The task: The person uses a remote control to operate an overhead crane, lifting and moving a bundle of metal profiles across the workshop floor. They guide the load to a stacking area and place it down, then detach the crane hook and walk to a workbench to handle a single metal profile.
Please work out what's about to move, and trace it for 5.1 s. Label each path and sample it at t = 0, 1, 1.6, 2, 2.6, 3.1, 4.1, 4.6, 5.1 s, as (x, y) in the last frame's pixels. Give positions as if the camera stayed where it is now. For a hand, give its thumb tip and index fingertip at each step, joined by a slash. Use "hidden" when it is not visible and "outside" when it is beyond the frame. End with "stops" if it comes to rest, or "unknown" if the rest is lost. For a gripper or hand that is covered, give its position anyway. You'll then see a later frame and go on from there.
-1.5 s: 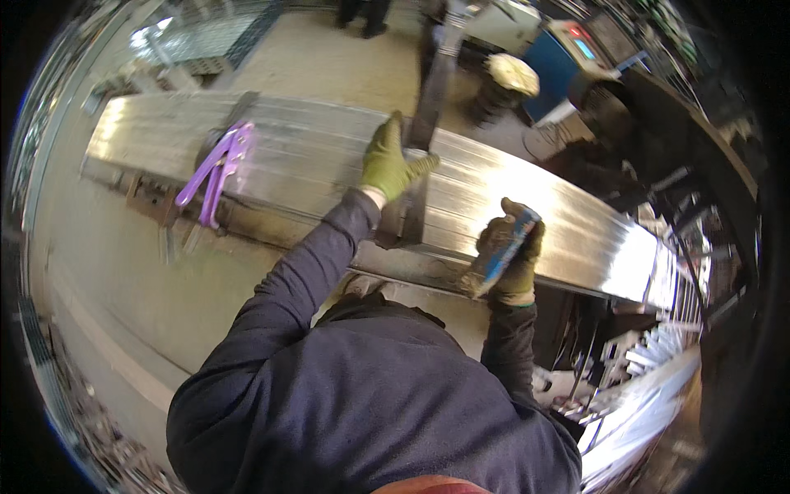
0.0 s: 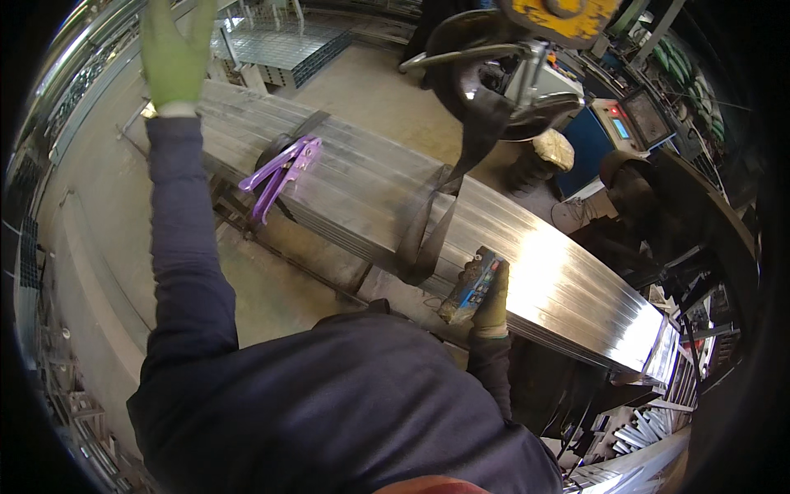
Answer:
blue crane remote control: (473, 287) (442, 344) (479, 493) outside outside (538, 460) (525, 437) (515, 430) (516, 431)
purple strapping tool: (284, 170) (269, 383) (402, 368) (509, 423) (550, 436) stops
dark lifting sling: (447, 191) (447, 191) (447, 191) (447, 191) (447, 191) (447, 191) (418, 181) (420, 174) (429, 170)
black webbing strap: (300, 130) (246, 339) (426, 353) (456, 388) stops
left hand: (236, 59)/(223, 32) (270, 388)/(265, 387) (387, 384)/(382, 373) (507, 429)/(505, 421) (551, 438)/(552, 430) (477, 340)/(462, 321) (439, 183)/(426, 177) (438, 179)/(428, 176) (446, 189)/(434, 173)
right hand: (507, 263)/(480, 251) (474, 318)/(447, 310) (509, 493)/(497, 476) outside outside (566, 450)/(548, 443) (557, 427)/(537, 414) (546, 418)/(525, 405) (542, 421)/(529, 412)

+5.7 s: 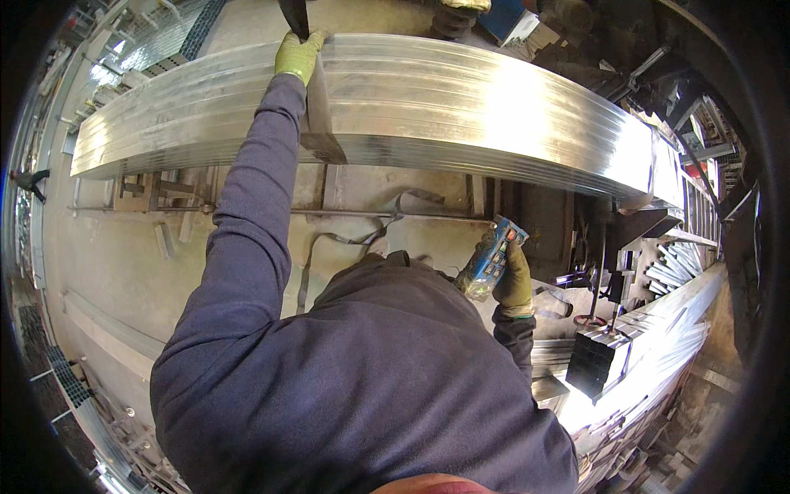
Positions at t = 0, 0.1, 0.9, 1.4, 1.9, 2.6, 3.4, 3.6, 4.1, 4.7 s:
blue crane remote control: (491, 258) (490, 260) (453, 103) (340, 28) (395, 22) (451, 207) (438, 205) (435, 207) (434, 217) (437, 226)
dark lifting sling: (302, 43) (305, 43) (352, 82) (382, 89) (370, 73) (325, 66) (315, 54) (307, 47) (299, 37) (290, 26)
left hand: (324, 29)/(316, 31) (329, 30)/(319, 33) (301, 167)/(322, 157) (347, 177)/(349, 153) (358, 185)/(357, 185) (338, 66)/(335, 67) (335, 51)/(327, 46) (328, 47)/(318, 41) (320, 37)/(312, 27) (317, 23)/(305, 19)
right hand: (517, 242)/(495, 233) (514, 243)/(494, 234) (467, 65)/(444, 78) (360, 2)/(348, 8) outside/(385, 8) (492, 171)/(455, 164) (478, 177)/(450, 171) (479, 180)/(448, 174) (477, 189)/(445, 183) (483, 204)/(450, 190)

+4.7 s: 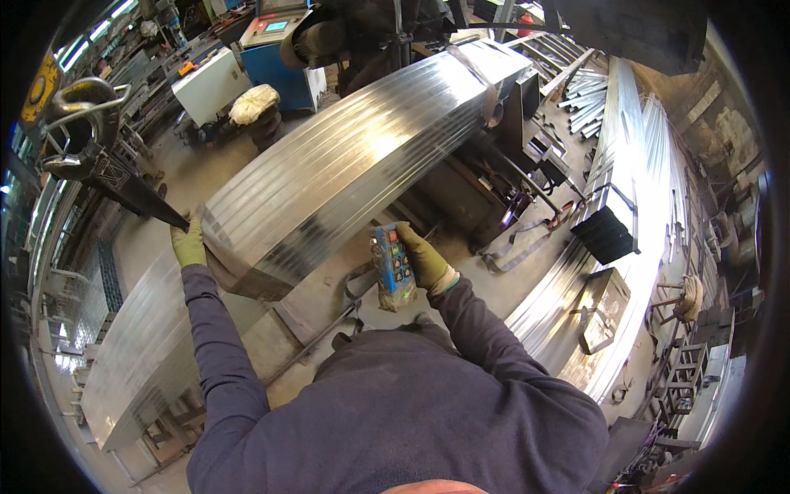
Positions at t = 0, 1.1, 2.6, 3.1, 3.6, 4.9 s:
blue crane remote control: (393, 266) (376, 271) (451, 151) (434, 61) (410, 77) (277, 115)
bundle of square metal profiles: (265, 228) (229, 249) (269, 208) (210, 258) (197, 270) (158, 294)
dark lifting sling: (183, 225) (164, 208) (97, 306) stops
tan webbing strap: (488, 84) (488, 84) (488, 84) hidden hidden (180, 201)
left hand: (198, 209)/(187, 212) (180, 199)/(174, 195) (362, 139)/(341, 117) (366, 134)/(339, 111) (344, 144)/(318, 122) (199, 203)/(194, 200)
right hand: (404, 222)/(377, 236) (381, 225)/(358, 237) (463, 138)/(444, 138) (442, 56)/(426, 56) (413, 61)/(401, 72) (267, 102)/(257, 108)

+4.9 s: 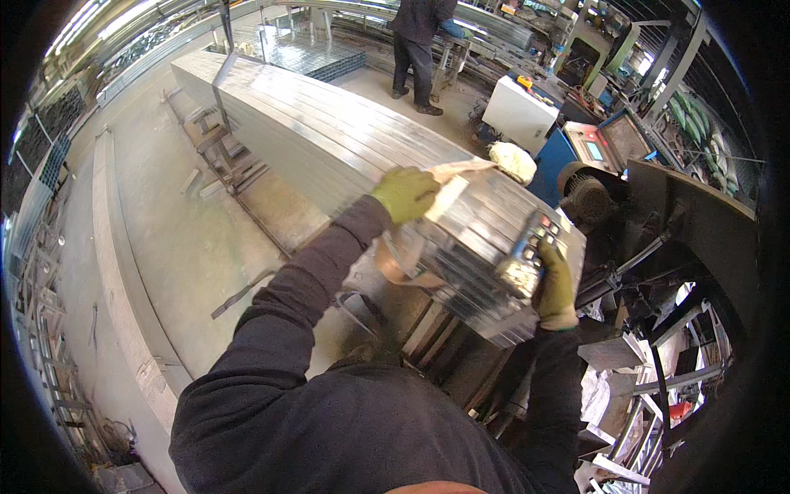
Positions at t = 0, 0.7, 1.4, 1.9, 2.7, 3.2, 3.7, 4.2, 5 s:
blue crane remote control: (528, 253) (423, 167) (391, 254) (401, 281) (402, 285) (382, 268) (348, 280) (340, 279) (383, 336)
bundle of square metal profiles: (339, 161) (302, 115) (272, 103) (275, 112) (281, 113) (287, 116) (261, 158) (237, 205) (281, 245)
tan webbing strap: (426, 198) (248, 93) stops
left hand: (431, 197)/(433, 189) (381, 158)/(384, 149) (323, 141)/(315, 130) (294, 119)/(287, 112) (277, 94)/(264, 90) (275, 85)/(263, 79) unknown
right hand: (538, 240)/(531, 229) (427, 151)/(444, 132) (391, 235)/(387, 221) (401, 270)/(390, 263) (401, 276)/(394, 271) (381, 257)/(374, 252) (348, 271)/(341, 261) (342, 277)/(333, 255) (383, 333)/(369, 321)

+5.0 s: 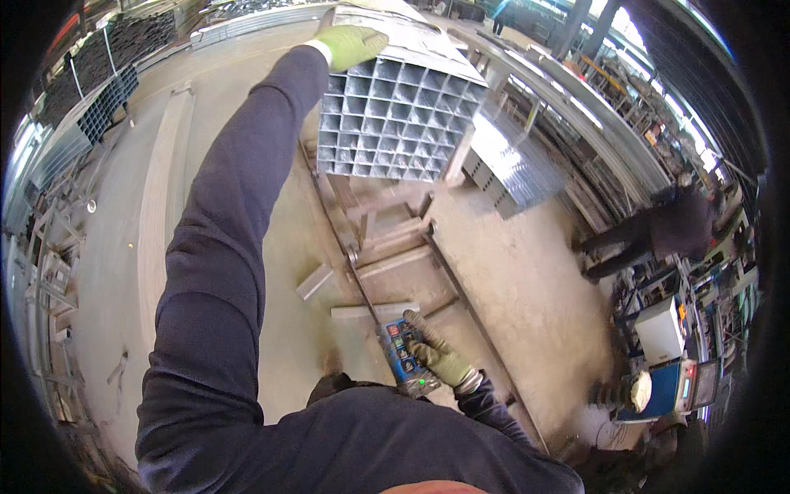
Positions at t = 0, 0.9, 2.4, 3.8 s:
blue crane remote control: (406, 356) (398, 409) (403, 375) (351, 361)
bundle of square metal profiles: (397, 93) (388, 174) (322, 241) hidden
left hand: (392, 44)/(377, 35) (408, 79)/(358, 81) (225, 277)/(213, 253) unknown
right hand: (411, 350)/(406, 321) (393, 399)/(377, 369) (402, 369)/(389, 349) (353, 358)/(350, 335)

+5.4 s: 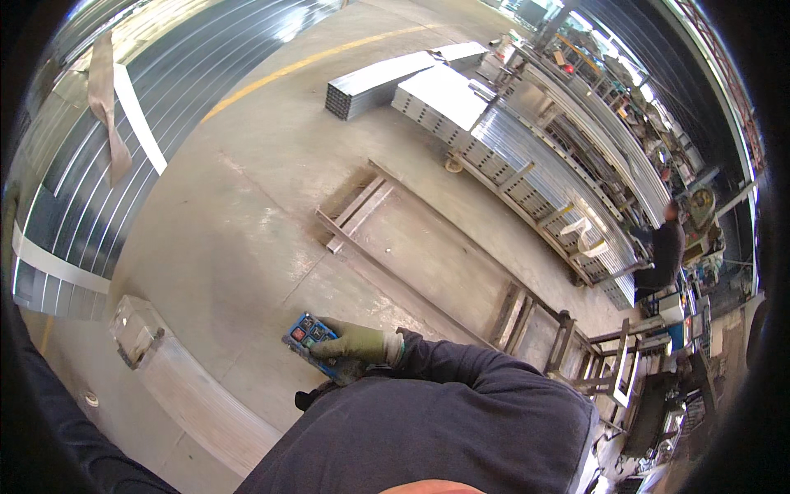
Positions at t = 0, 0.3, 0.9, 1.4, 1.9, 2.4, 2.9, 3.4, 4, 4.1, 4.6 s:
blue crane remote control: (321, 347) (362, 348) (367, 327) (399, 378) (380, 437) (397, 400) (439, 456) outside outside (519, 489) (559, 418)
bundle of square metal profiles: hidden (149, 93) (158, 81) (171, 67) (147, 86) (235, 47) (435, 45) (618, 105) (697, 330) (716, 291) (666, 138)
right hand: (308, 349)/(301, 324) (357, 352)/(331, 328) (361, 326)/(339, 310) (396, 383)/(367, 361) (373, 443)/(355, 411) (400, 399)/(379, 381) (443, 457)/(420, 429) outside/(446, 486) outside/(497, 477) (528, 490)/(504, 469) (571, 409)/(539, 395)

